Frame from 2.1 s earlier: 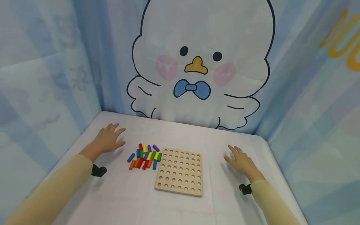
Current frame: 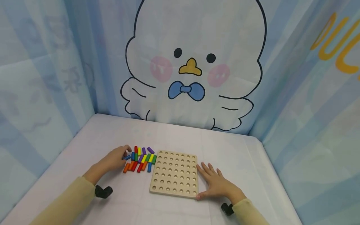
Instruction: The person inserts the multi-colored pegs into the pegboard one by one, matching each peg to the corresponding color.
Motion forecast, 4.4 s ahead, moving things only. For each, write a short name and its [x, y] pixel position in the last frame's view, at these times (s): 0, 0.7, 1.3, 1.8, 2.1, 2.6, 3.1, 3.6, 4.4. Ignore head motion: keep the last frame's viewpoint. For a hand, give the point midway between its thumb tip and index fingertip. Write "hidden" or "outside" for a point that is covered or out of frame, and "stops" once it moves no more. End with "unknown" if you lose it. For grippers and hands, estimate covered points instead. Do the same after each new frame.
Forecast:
blue peg: [128, 157] [134, 146] [151, 147] [155, 148] [158, 150] [160, 149] stops
left hand: [131, 156] [139, 146] [153, 146] [158, 146] [160, 147] [162, 146] [163, 147] [162, 149] [139, 148]

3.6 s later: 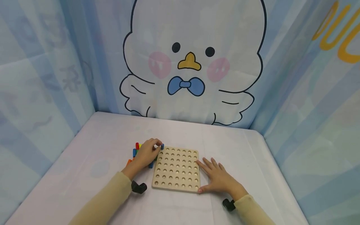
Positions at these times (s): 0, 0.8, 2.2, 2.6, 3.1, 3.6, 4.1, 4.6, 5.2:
blue peg: [134, 153] hidden [135, 151] [135, 150] [136, 148] hidden hidden hidden [158, 142]
left hand: [163, 145] [140, 145] [137, 151] [138, 150] [140, 147] [141, 145] [145, 144] [152, 141] [160, 139]

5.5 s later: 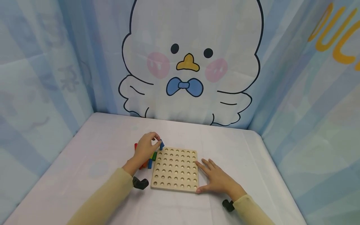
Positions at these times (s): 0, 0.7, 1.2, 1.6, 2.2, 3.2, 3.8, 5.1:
left hand: [162, 141] [166, 143] [168, 144] [168, 145] [169, 145] [165, 147] [156, 152] [155, 163]

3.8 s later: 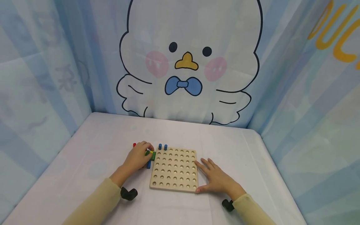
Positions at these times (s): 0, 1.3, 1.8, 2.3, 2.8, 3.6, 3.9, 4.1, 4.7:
blue peg: [148, 165] [150, 164] [151, 162] [153, 160] [156, 156] [162, 149] [164, 146] [167, 146] [171, 147]
left hand: [155, 152] [154, 163] [155, 162] [158, 159] [161, 156] [167, 149] [168, 147] [170, 146] [174, 144]

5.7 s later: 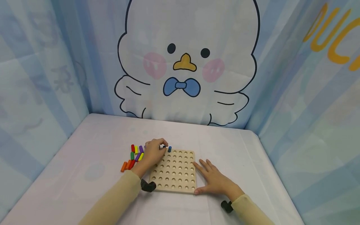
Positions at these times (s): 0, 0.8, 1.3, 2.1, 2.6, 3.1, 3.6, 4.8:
orange peg: [123, 167] [123, 167] [123, 167] [129, 161] [133, 153] [144, 150] [155, 152] [158, 152]
left hand: [168, 146] [150, 147] [135, 153] [134, 165] [138, 158] [150, 154] [158, 149] [161, 147]

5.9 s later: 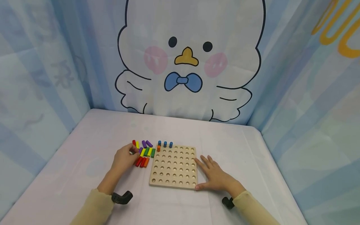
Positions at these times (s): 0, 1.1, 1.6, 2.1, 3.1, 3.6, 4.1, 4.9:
orange peg: hidden [138, 155] [141, 153] [147, 149] [163, 147] stops
left hand: [140, 153] [141, 155] [145, 153] [151, 148] [161, 144] [165, 146] stops

